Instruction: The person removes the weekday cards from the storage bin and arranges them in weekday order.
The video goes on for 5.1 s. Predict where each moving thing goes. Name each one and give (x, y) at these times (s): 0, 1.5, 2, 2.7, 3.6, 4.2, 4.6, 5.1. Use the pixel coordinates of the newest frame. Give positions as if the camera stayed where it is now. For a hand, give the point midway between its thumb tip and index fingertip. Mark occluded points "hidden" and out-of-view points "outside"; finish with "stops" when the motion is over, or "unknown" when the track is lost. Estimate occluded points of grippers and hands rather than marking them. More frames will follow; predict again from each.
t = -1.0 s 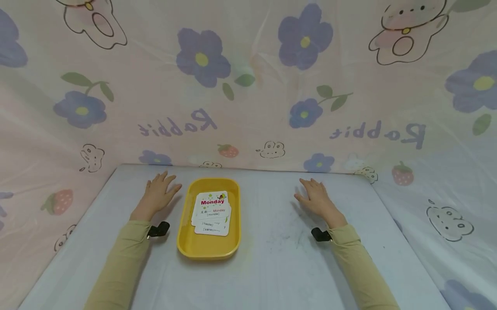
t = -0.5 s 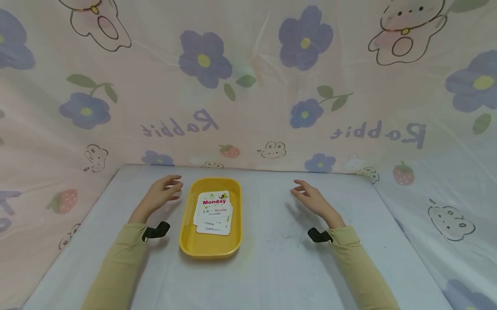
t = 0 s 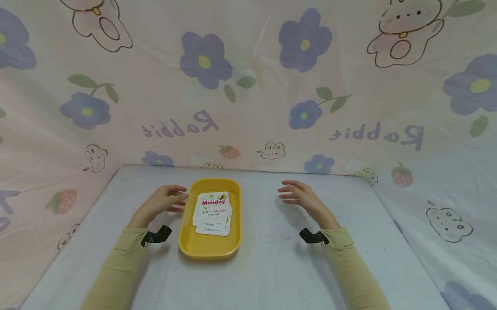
right hand: (286, 186) (224, 197) (225, 201) (222, 203) (225, 201) (221, 200) (223, 202) (223, 198)

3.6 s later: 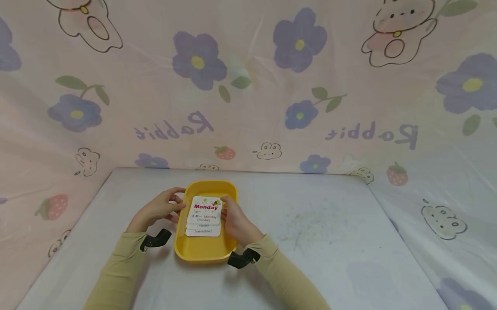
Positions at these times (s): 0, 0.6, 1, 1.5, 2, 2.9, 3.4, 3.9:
Monday card: (205, 209) (204, 209) (204, 207) (203, 207) (203, 206) (204, 203) (206, 199) (208, 199)

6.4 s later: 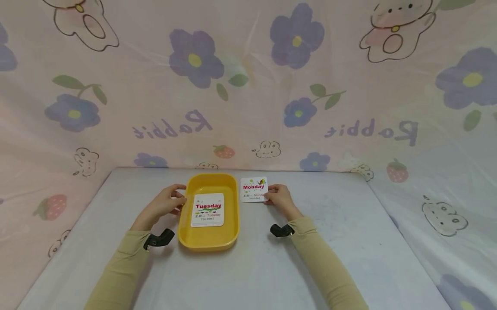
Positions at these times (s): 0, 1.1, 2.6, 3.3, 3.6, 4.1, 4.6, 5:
right hand: (267, 193) (267, 195) (268, 191) (249, 177) (237, 179) (224, 184) (219, 187) (219, 190)

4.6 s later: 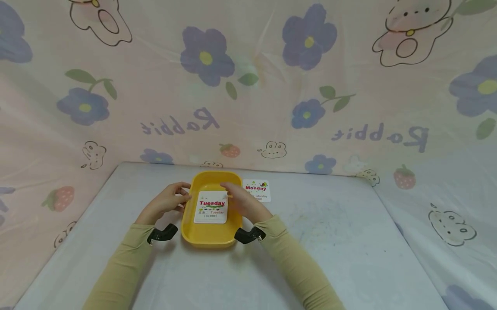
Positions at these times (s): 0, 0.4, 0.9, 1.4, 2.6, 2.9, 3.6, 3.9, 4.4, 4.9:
Tuesday card: (211, 207) (212, 206) (210, 206) (210, 206) (209, 204) (208, 203) (208, 204) (208, 202) (212, 195) (221, 192)

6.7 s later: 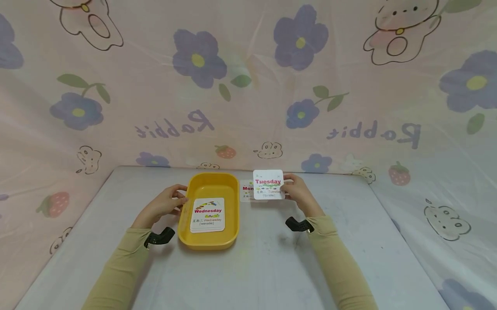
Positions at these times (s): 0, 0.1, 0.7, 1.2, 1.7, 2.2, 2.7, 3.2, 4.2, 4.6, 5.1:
Tuesday card: (268, 184) (271, 185) (282, 190) stops
right hand: (283, 184) (286, 185) (297, 190) (297, 190) (297, 191) (296, 192) (297, 194) (296, 195) (297, 191) (293, 180) (268, 173)

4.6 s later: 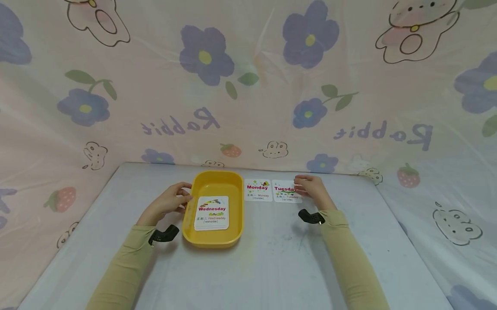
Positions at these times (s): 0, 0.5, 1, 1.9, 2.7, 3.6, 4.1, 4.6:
right hand: (298, 179) (274, 173) (245, 183) (224, 194) stops

